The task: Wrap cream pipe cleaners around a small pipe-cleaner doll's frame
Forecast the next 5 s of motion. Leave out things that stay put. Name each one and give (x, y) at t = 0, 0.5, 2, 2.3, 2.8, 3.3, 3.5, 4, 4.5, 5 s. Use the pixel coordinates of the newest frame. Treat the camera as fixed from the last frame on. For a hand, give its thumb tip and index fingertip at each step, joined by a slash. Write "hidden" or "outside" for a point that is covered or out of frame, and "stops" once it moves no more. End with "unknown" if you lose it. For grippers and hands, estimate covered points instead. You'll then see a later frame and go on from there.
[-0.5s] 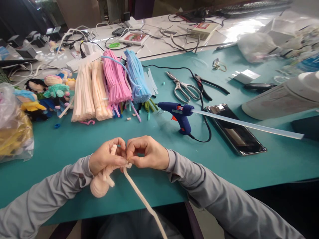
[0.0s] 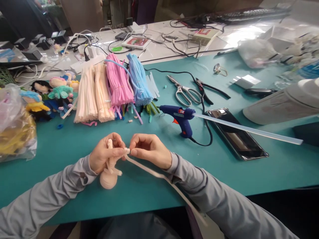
cream pipe-cleaner doll: (110, 169) (108, 171) (107, 175) (108, 174) (108, 171) (107, 174) (106, 175) (107, 176) (108, 170) (108, 170)
long cream pipe cleaner: (164, 178) (162, 177) (160, 189) (159, 190) (159, 184) (161, 188) (162, 188) (164, 192) (160, 186) (160, 186)
left hand: (127, 150)/(120, 143) (127, 151)/(123, 145) (129, 157)/(123, 148) (129, 157)/(123, 147) (127, 152)/(121, 143) (131, 158)/(124, 148) (132, 160)/(125, 149) (132, 160)/(125, 149) (127, 151)/(121, 141) (128, 154)/(121, 142)
right hand: (129, 151)/(132, 151) (125, 156)/(132, 155) (129, 153)/(129, 156) (129, 156)/(129, 157) (130, 150)/(128, 155) (127, 157)/(130, 158) (129, 160)/(130, 159) (129, 160)/(131, 158) (129, 154)/(127, 154) (128, 154)/(130, 158)

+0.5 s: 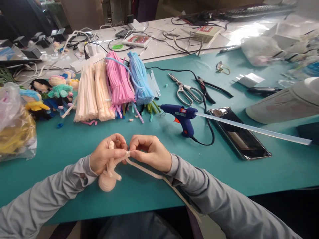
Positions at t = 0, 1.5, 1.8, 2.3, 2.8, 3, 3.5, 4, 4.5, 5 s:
long cream pipe cleaner: (163, 178) (161, 190) (160, 190) (161, 184) (163, 188) (163, 189) (165, 193) (161, 187) (161, 187) (161, 184)
left hand: (128, 151)/(123, 145) (130, 157)/(123, 148) (130, 157)/(123, 147) (128, 152)/(121, 142) (132, 158)/(125, 147) (132, 160)/(126, 149) (132, 159)/(125, 149) (128, 151)/(122, 141) stops
right hand: (125, 156)/(133, 154) (130, 153)/(130, 156) (129, 156)/(130, 157) (130, 149)/(129, 155) (127, 157)/(131, 157) (130, 160)/(131, 159) (129, 160)/(131, 158) (129, 153)/(128, 154) stops

